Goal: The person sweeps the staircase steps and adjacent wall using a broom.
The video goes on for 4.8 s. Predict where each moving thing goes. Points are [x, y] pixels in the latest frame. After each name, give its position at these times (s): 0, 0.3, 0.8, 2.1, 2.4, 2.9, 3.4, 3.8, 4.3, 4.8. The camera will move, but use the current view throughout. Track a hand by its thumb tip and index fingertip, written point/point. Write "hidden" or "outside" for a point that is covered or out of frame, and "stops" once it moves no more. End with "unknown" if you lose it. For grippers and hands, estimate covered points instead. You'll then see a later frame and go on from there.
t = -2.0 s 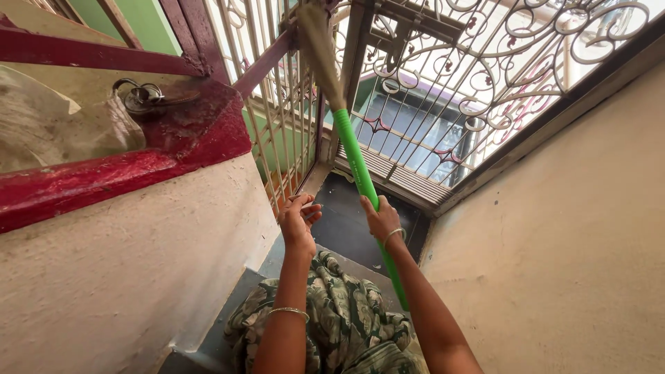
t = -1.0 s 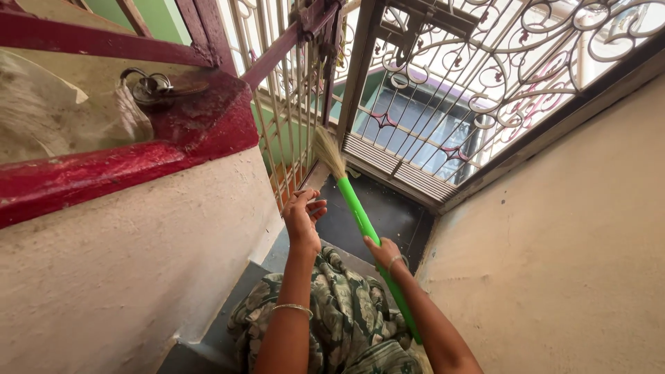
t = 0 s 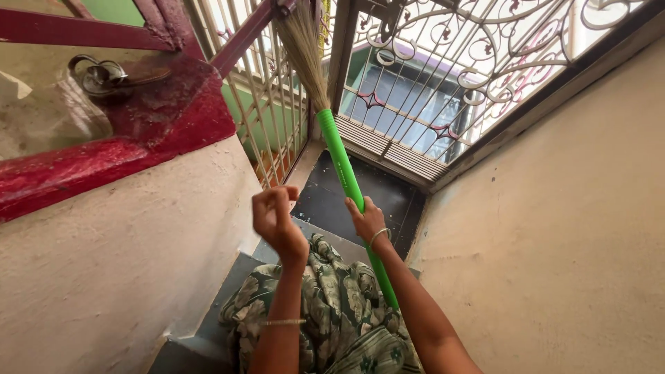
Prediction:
green-handled grass broom: [340, 158] [338, 178] [344, 177] [334, 164] [328, 194] [328, 172] [332, 212] [329, 224] [346, 133] [351, 140]
left hand: [280, 190]/[282, 189] [351, 202]/[349, 206] [322, 183]/[333, 203] [283, 158]/[289, 148] [290, 166]/[291, 150] [286, 178]/[288, 174] [296, 182]/[299, 180] [299, 181]/[301, 180] [292, 177]/[297, 178] [288, 176]/[293, 176]
right hand: [348, 200]/[357, 211] [349, 215]/[360, 227] [352, 216]/[362, 228] [343, 203]/[350, 214] [340, 230]/[348, 241] [336, 207]/[344, 218] [341, 242]/[354, 250] [343, 254]/[359, 256] [346, 183]/[350, 192] [351, 177]/[351, 189]

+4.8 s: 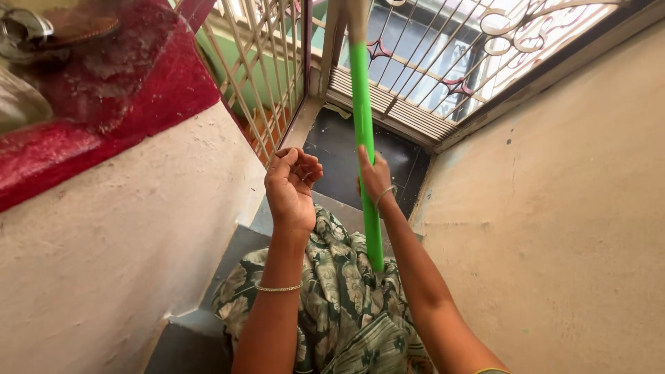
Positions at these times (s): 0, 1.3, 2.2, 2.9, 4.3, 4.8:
green-handled grass broom: [362, 104] [313, 132] [308, 127] [313, 158] [316, 186] [320, 178]
left hand: [291, 153]/[296, 153] [283, 155]/[289, 155] [280, 155]/[285, 155] [271, 157]/[276, 156] [221, 166]/[228, 167] [222, 166]/[229, 166]
right hand: [360, 148]/[360, 160] [325, 176]/[328, 152] [318, 174]/[319, 145] [323, 205]/[328, 173] [337, 232]/[335, 195] [345, 233]/[340, 194]

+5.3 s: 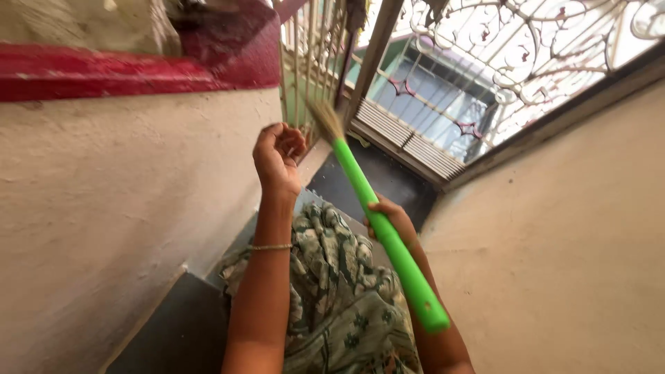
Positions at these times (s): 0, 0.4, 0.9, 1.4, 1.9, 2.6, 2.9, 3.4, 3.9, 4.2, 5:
green-handled grass broom: [355, 175] [338, 175] [345, 170] [339, 170] [342, 188] [378, 191] [357, 182] [348, 174] [351, 175] [329, 161] [327, 183]
right hand: [371, 204]/[364, 186] [359, 220]/[353, 191] [370, 217]/[357, 186] [369, 231]/[357, 194] [382, 244]/[362, 211] [393, 236]/[383, 206] [363, 215]/[359, 189] [352, 210]/[350, 182] [360, 198]/[351, 178] [340, 187]/[332, 170] [339, 205]/[334, 195]

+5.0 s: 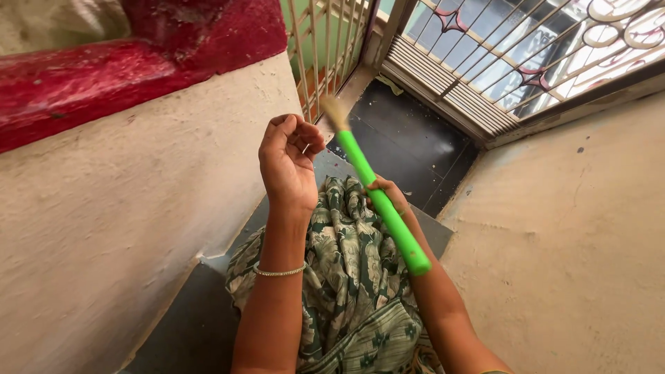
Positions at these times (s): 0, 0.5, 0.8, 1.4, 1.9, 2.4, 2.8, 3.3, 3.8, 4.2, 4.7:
green-handled grass broom: [357, 160] [356, 161] [366, 162] [350, 159] [352, 155] [346, 141] [367, 135] [356, 133] [369, 114] [359, 121] [369, 113]
left hand: [288, 121]/[296, 122] [299, 115]/[305, 117] [302, 117]/[307, 117] [304, 111]/[310, 113] [307, 111]/[313, 113] [305, 111]/[311, 113] [305, 111]/[310, 113] [313, 110]/[320, 110] stops
right hand: [370, 187]/[364, 175] [362, 181]/[356, 177] [362, 164]/[357, 169] [362, 170]/[356, 180] [361, 173]/[355, 174] [352, 162]/[347, 162] [362, 153]/[361, 152] [358, 148]/[354, 154] [371, 132]/[366, 137] [355, 150]/[356, 148] [369, 123]/[366, 127]

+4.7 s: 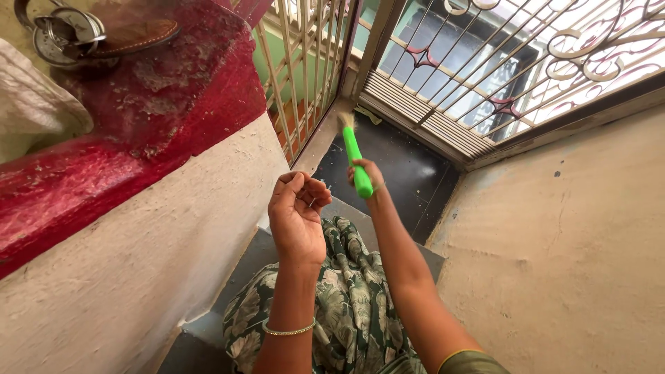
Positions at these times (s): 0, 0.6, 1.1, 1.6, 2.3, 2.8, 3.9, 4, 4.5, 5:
green-handled grass broom: [352, 146] [348, 121] [361, 114] [359, 119] [346, 164] [387, 140] [449, 140] [498, 115] [408, 135] [501, 53]
left hand: [295, 178]/[302, 177] [299, 180]/[305, 181] [300, 181]/[305, 181] [308, 178]/[314, 178] [310, 182]/[314, 184] [327, 178]/[333, 178] [364, 183]/[365, 185] [363, 186]/[365, 187] [367, 187]/[369, 189] [355, 187]/[359, 187]
right hand: [352, 157]/[350, 161] [350, 154]/[350, 153] [357, 160]/[357, 156] [355, 157]/[357, 157] [346, 187]/[348, 186] [383, 210]/[404, 177] [417, 230]/[418, 238] [450, 219]/[442, 227] [406, 213]/[400, 226] [451, 155]/[447, 168]

